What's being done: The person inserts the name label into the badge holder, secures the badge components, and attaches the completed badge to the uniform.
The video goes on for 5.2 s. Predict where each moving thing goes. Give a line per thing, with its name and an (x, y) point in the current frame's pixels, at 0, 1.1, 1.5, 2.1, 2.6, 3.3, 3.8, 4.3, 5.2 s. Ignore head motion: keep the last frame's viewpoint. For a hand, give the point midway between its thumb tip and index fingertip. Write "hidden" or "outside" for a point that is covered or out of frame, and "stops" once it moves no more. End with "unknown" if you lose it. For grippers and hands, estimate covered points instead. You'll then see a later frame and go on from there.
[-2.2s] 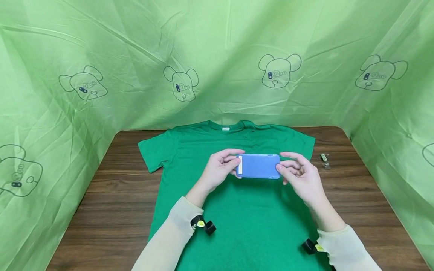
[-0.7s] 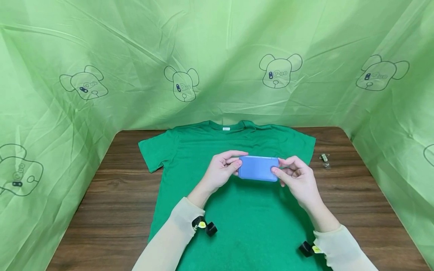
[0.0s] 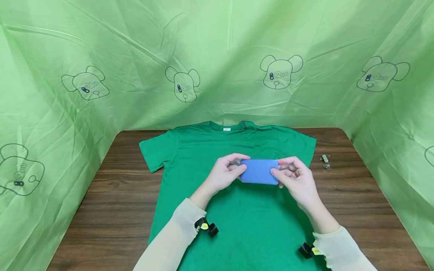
blue badge holder with name card: (259, 172) (257, 172) (256, 171) (256, 169) (256, 170) (257, 170) (255, 170) (251, 165) (237, 154)
metal badge clip with pin: (325, 161) (325, 161) (325, 161) (325, 161) (325, 161) (323, 160) (309, 153) (284, 143) (257, 141)
left hand: (247, 163) (258, 174) (258, 173) (256, 172) (257, 173) (258, 174) (257, 173) (252, 168) (238, 157)
right hand: (276, 168) (269, 166) (273, 167) (326, 154) (333, 155) (324, 160) (310, 156) (285, 146) (259, 144)

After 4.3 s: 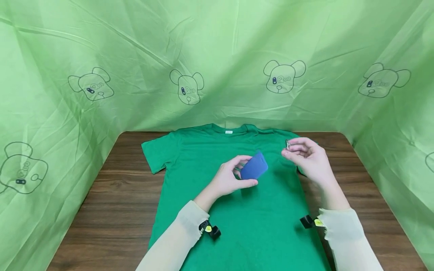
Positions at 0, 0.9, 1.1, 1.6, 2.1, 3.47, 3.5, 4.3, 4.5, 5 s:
blue badge holder with name card: (254, 167) (240, 156) (240, 156) (241, 158) (242, 159) (243, 158) (243, 158) (243, 159) stops
metal badge clip with pin: (288, 145) (261, 143) (261, 144) (259, 146) (258, 147) (258, 140) (258, 140) (254, 137) stops
left hand: (255, 170) (241, 159) (241, 159) (242, 160) (243, 161) (244, 160) (244, 160) (242, 159) stops
right hand: (287, 149) (262, 146) (261, 147) (259, 148) (258, 149) (256, 143) stops

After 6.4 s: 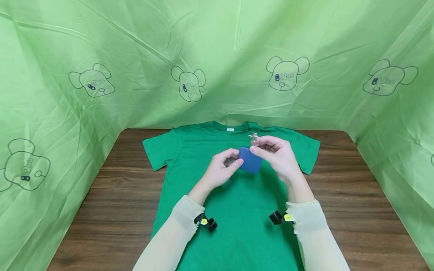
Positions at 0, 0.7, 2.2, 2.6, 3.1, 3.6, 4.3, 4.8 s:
blue badge holder with name card: (250, 160) (244, 164) (239, 162) (238, 162) (240, 164) (240, 162) (237, 159) (240, 162)
metal badge clip with pin: (254, 139) (241, 145) (238, 147) stops
left hand: (243, 159) (239, 149) (233, 147) (231, 151) (233, 152) stops
right hand: (252, 146) (242, 151) (239, 151) (239, 153) (239, 152) (241, 150) stops

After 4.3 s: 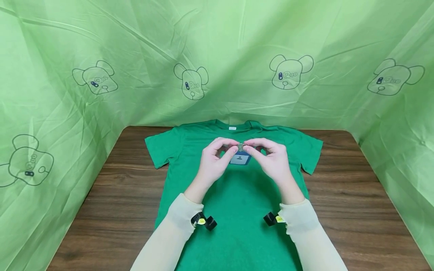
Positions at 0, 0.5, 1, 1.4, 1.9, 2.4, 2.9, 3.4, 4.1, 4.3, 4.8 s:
blue badge holder with name card: (239, 158) (242, 161) (243, 164) (245, 162) (243, 160) (241, 161) (238, 164) (241, 164) (240, 165) (242, 166) (239, 168)

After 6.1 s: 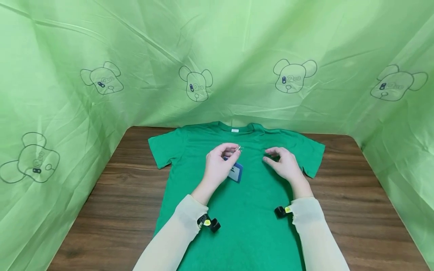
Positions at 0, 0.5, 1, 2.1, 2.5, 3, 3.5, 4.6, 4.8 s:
blue badge holder with name card: (235, 172) (240, 174) (248, 169) stops
metal badge clip with pin: (239, 149) (246, 149) (255, 146) (255, 146) (257, 147) (258, 147) (257, 147) (262, 148) (261, 148)
left hand: (239, 150) (247, 148) (255, 145) (254, 144) (256, 146) (257, 146) (257, 146) (263, 148) (262, 148)
right hand: (265, 155) (265, 148) (262, 149) (264, 147) stops

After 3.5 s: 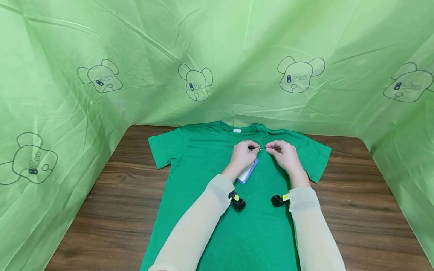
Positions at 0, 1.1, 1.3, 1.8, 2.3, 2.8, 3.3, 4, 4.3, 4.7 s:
blue badge holder with name card: (248, 171) (251, 172) (251, 172) (254, 174) (260, 174) (265, 174) stops

